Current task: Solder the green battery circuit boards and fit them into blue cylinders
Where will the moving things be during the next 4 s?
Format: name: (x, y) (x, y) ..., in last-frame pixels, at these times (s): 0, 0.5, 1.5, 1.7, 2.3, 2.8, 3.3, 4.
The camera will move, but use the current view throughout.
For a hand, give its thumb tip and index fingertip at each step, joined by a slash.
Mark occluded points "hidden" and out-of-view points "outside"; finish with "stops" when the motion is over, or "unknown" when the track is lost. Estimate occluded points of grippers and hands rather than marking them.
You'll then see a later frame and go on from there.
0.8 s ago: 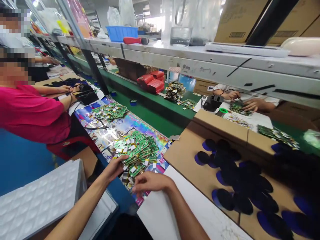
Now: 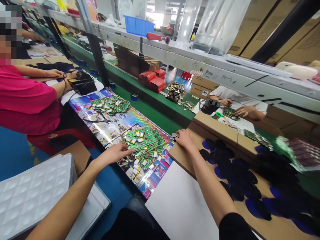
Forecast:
small green circuit board piece: (175, 135) (175, 134) (189, 182) (194, 186) (210, 196) (221, 226) (188, 199) (185, 165)
right hand: (178, 136)/(175, 134) (178, 133)/(177, 136) (194, 186)/(192, 200) (197, 187)/(195, 200) outside outside (182, 189)/(178, 200) (187, 165)/(187, 173)

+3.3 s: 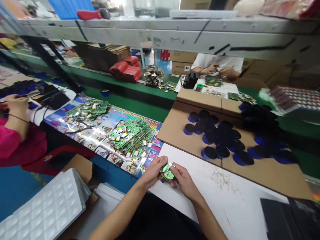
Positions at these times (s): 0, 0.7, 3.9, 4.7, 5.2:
small green circuit board piece: (167, 172) (168, 144) hidden hidden hidden
green circuit board panel with batteries: hidden hidden (167, 159) (182, 152) (181, 152)
metal pliers: hidden hidden (245, 209) (208, 160) (202, 160)
left hand: (169, 156)/(165, 165) (171, 135)/(166, 139) (165, 141)/(167, 145) (176, 135)/(177, 141) (178, 134)/(176, 141)
right hand: (170, 165)/(169, 175) (171, 143)/(175, 150) (262, 226)/(236, 226) (205, 166)/(201, 168) (201, 165)/(200, 154)

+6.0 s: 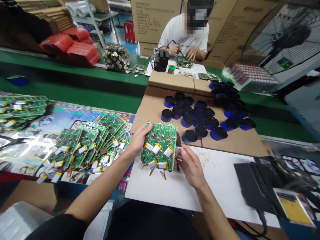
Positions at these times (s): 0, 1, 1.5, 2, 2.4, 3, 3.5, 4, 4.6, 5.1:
green circuit board panel with batteries: (159, 146) (154, 138) (152, 135) (138, 123) (141, 109) (139, 102) (161, 128) (163, 124) (156, 154) (162, 150)
metal pliers: (178, 149) (172, 154) (171, 159) (167, 140) (169, 139) (170, 129) (194, 117) (202, 129) (186, 136) (209, 132)
thin circuit board edge strip: hidden hidden (166, 131) (161, 125) (158, 128) hidden hidden hidden hidden hidden
left hand: (153, 123)/(154, 130) (148, 118)/(149, 123) (145, 116)/(148, 120) (126, 112)/(131, 111) (129, 111)/(132, 111) (144, 120)/(140, 116) (150, 133)/(149, 127) (151, 131)/(146, 118) (152, 133)/(149, 128) (153, 155)/(163, 152)
right hand: (182, 150)/(174, 145) (175, 157)/(167, 152) (177, 162)/(166, 160) (171, 146)/(167, 136) (171, 148)/(162, 134) (180, 136)/(172, 125) (180, 129)/(187, 121) (189, 132)/(191, 127) (177, 144)/(177, 140) (197, 138)/(193, 130)

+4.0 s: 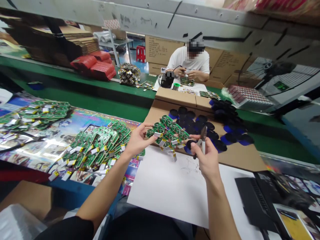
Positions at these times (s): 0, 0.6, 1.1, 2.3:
green circuit board panel with batteries: (168, 133) (162, 158) (168, 155) (157, 163)
metal pliers: (202, 139) (188, 144) (208, 142) (182, 162)
left hand: (158, 138)/(154, 127) (161, 138)/(158, 135) (160, 159)/(168, 156) (152, 157)/(152, 155)
right hand: (191, 141)/(193, 137) (180, 151)/(180, 147) (198, 146)/(194, 139) (180, 165)/(175, 159)

